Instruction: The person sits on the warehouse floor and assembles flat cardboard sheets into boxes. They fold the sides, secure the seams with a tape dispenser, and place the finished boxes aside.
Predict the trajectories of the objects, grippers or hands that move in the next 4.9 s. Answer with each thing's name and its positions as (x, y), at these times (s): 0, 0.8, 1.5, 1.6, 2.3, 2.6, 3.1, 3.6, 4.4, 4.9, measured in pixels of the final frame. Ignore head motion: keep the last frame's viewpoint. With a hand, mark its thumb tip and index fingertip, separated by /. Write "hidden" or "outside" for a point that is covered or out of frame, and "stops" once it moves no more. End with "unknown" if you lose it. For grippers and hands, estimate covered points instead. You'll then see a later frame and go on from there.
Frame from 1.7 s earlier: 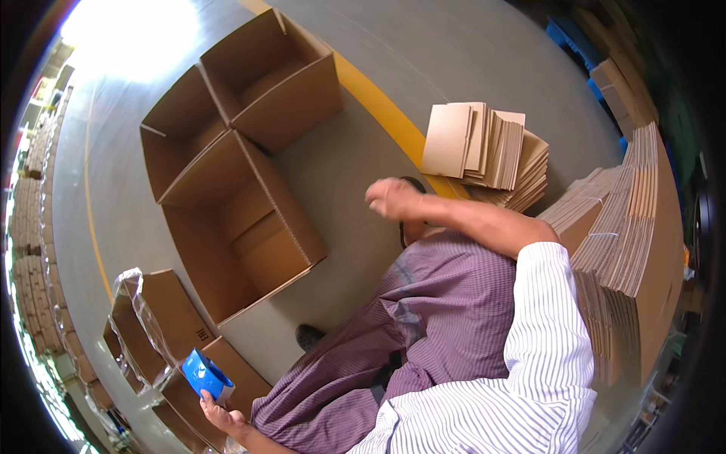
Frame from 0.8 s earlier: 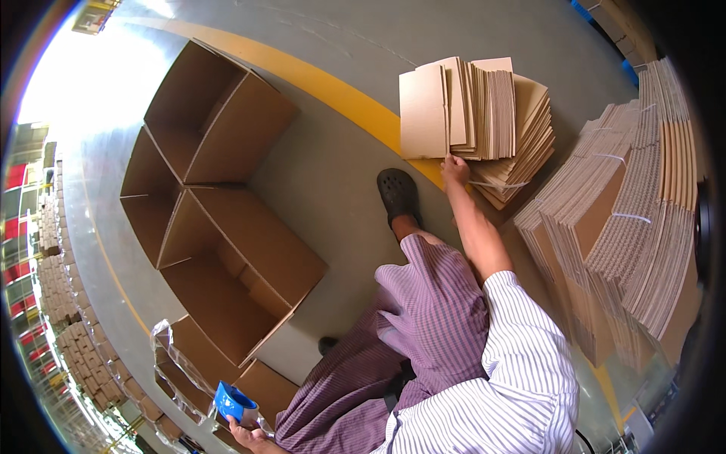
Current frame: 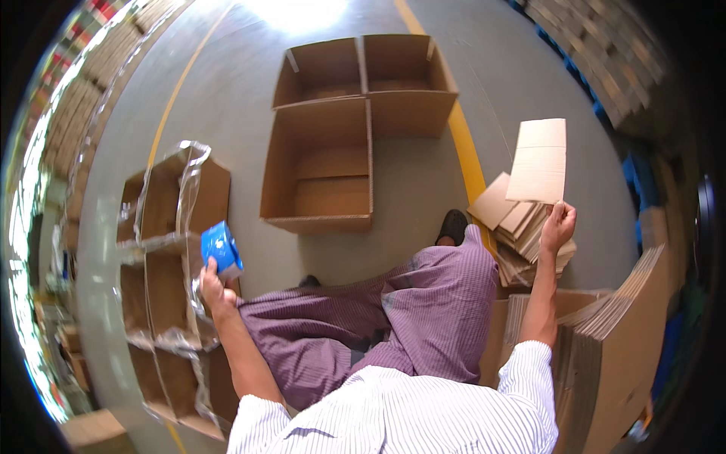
blue tape dispenser: (221, 251) (130, 340) (180, 339) (215, 353) (265, 388) (269, 407) stops
small cardboard insert sheet: (538, 161) (308, 189) stops
folding cardboard carton with EAC print: (630, 352) (630, 352) (630, 352) (630, 352) (630, 352) (626, 391) (647, 362) hidden (380, 243) (345, 228)
left hand: (208, 257)/(211, 256) (203, 282)/(207, 284) (226, 292)/(225, 292) (248, 310)/(247, 310) (297, 373)/(297, 374) (281, 352)/(282, 351) (234, 282)/(234, 277) (276, 313)/(338, 265) (271, 325)/(246, 265) (333, 375)/(294, 326)
right hand: (560, 202)/(557, 207) (364, 195)/(360, 192) (397, 339)/(401, 337) (398, 341)/(405, 336) (594, 335)/(613, 318) (581, 371)/(598, 352) (627, 408)/(643, 393) unknown

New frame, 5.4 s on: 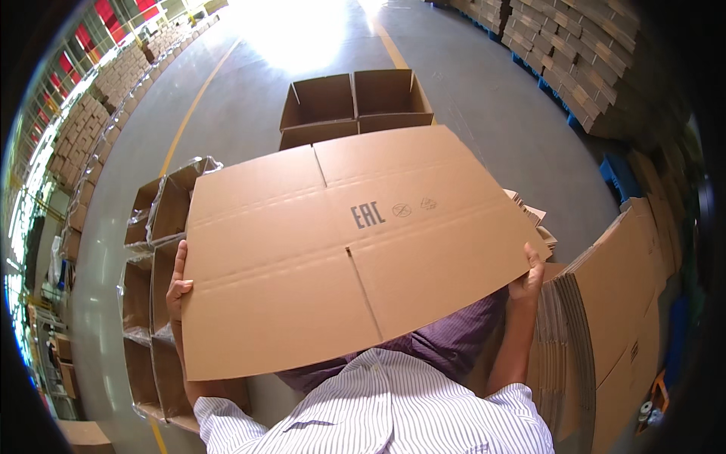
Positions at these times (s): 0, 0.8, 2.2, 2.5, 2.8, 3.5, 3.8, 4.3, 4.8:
folding cardboard carton with EAC print: (352, 244) (326, 278) (347, 253) (345, 246) (349, 247) (396, 206) (397, 188) (397, 184) (343, 246)
open brown cardboard box: (318, 135) (318, 135) (317, 174) stops
left hand: (190, 288)/(191, 239) (218, 297)/(216, 303) (242, 287)/(238, 300) (239, 280)/(236, 293) (242, 286)/(237, 298) (326, 310)/(327, 324) (348, 299)/(355, 310) (347, 295)/(350, 307) (251, 300)/(252, 307)
right hand: (533, 244)/(521, 235) (474, 308)/(473, 300) (461, 264)/(459, 258) (457, 258)/(456, 253) (460, 262)/(459, 258) (459, 146)/(462, 147) (447, 130)/(454, 129) (466, 138)/(472, 139) (466, 244)/(468, 241)

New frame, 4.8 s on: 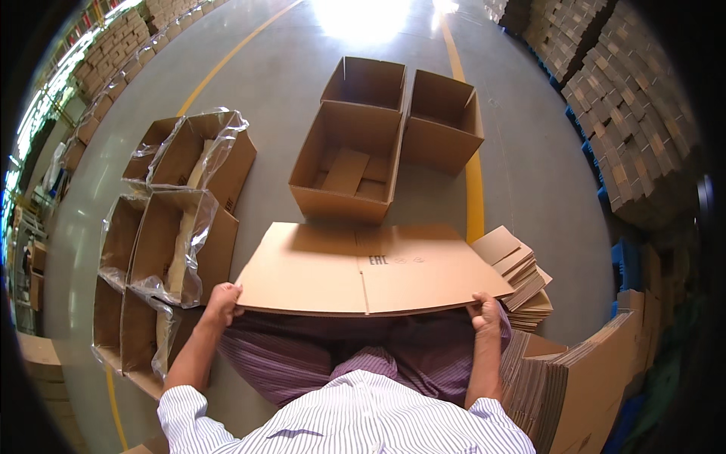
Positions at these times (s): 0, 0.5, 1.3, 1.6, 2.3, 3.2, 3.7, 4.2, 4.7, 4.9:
small cardboard insert sheet: (345, 171) (348, 160) (352, 119) (355, 119) stops
folding cardboard carton with EAC print: (365, 269) (364, 247) (366, 187) (388, 206) (408, 188) (394, 203) (463, 190) (447, 191) (438, 197) (432, 212)
open brown cardboard box: (347, 162) (352, 152) (352, 113) stops
open brown cardboard box: (366, 85) (366, 77) (364, 54) (369, 53) stops
open brown cardboard box: (442, 123) (442, 123) (440, 115) (444, 115) (438, 102) (440, 102) (440, 102) (435, 104) stops
left hand: (243, 283)/(242, 291) (245, 240)/(242, 244) (251, 185)/(250, 188) (277, 215)/(276, 216) (312, 232)/(312, 234) (294, 268)/(292, 266) (412, 252)/(414, 252) (416, 254)/(417, 253) (398, 262)/(400, 263) (380, 274)/(378, 274)
right hand: (477, 293)/(480, 290) (461, 283)/(466, 280) (449, 214)/(453, 214) (475, 232)/(478, 230) (495, 180)/(498, 180) (489, 203)/(491, 199) (506, 186)/(523, 181) (468, 198)/(488, 185) (457, 205)/(478, 191) (450, 228)/(474, 217)

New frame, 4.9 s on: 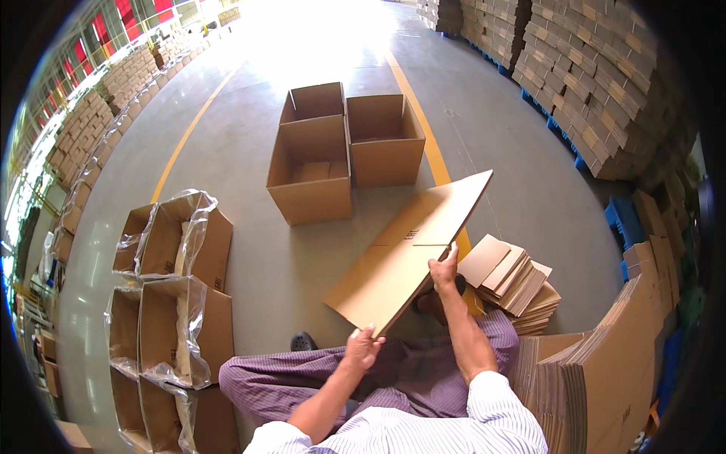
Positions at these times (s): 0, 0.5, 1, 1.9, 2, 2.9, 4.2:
folding cardboard carton with EAC print: (406, 250) (361, 302) (367, 306) (371, 301) (374, 303) (374, 287) (363, 299)
left hand: (370, 324)/(369, 323) (271, 343)/(272, 341) (286, 360)/(274, 348) (293, 324)/(289, 307) (293, 329)/(288, 310) (296, 312)/(283, 300) (346, 340)/(335, 302)
right hand: (429, 258)/(450, 240) (389, 310)/(407, 303) (385, 311)/(392, 313) (380, 300)/(400, 290) (380, 304)/(401, 291) (464, 267)/(481, 261) (426, 290)/(430, 268)

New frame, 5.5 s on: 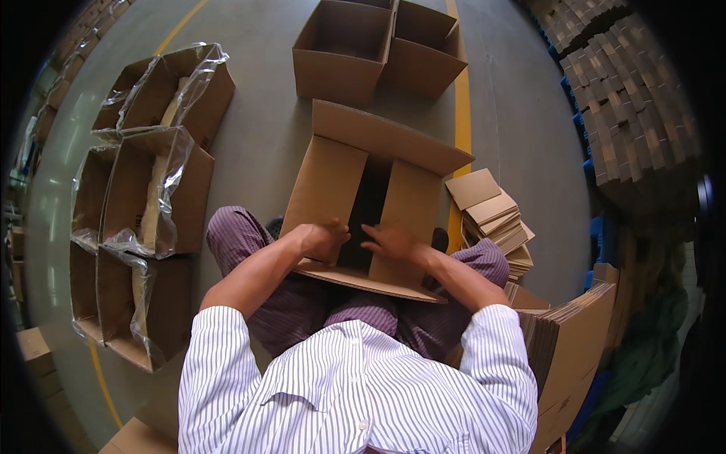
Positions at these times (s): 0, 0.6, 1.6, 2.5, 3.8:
folding cardboard carton with EAC print: (372, 204) (372, 205) (372, 212) (359, 229) (360, 236)
left hand: (329, 265)/(345, 236) (351, 261)/(350, 242) (298, 160)/(301, 159) (293, 188)/(288, 191) (347, 175)/(344, 172)
right hand: (366, 248)/(367, 220) (352, 233)/(344, 213) (395, 217)/(399, 219) (434, 223)/(431, 229) (434, 230)/(431, 235)

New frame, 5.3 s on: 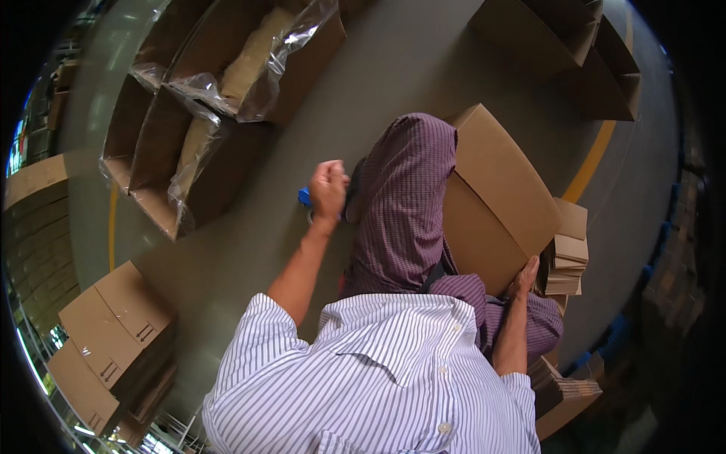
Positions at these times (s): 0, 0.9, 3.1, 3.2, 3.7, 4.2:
blue tape dispenser: (307, 200) (312, 182) (513, 231) stops
folding cardboard carton with EAC print: (497, 199) (478, 212) (500, 213) (500, 213) (500, 213) (485, 194)
left hand: (342, 170)/(346, 168) (307, 177)/(304, 169) (509, 216)/(492, 188) (507, 213)/(491, 185) (513, 222)/(499, 193) (509, 221)/(494, 192)
right hand: (535, 257)/(528, 251) (527, 254)/(525, 249) (535, 250)/(526, 249) (535, 249)/(527, 249) (528, 243)/(519, 246) (510, 229)/(507, 234)

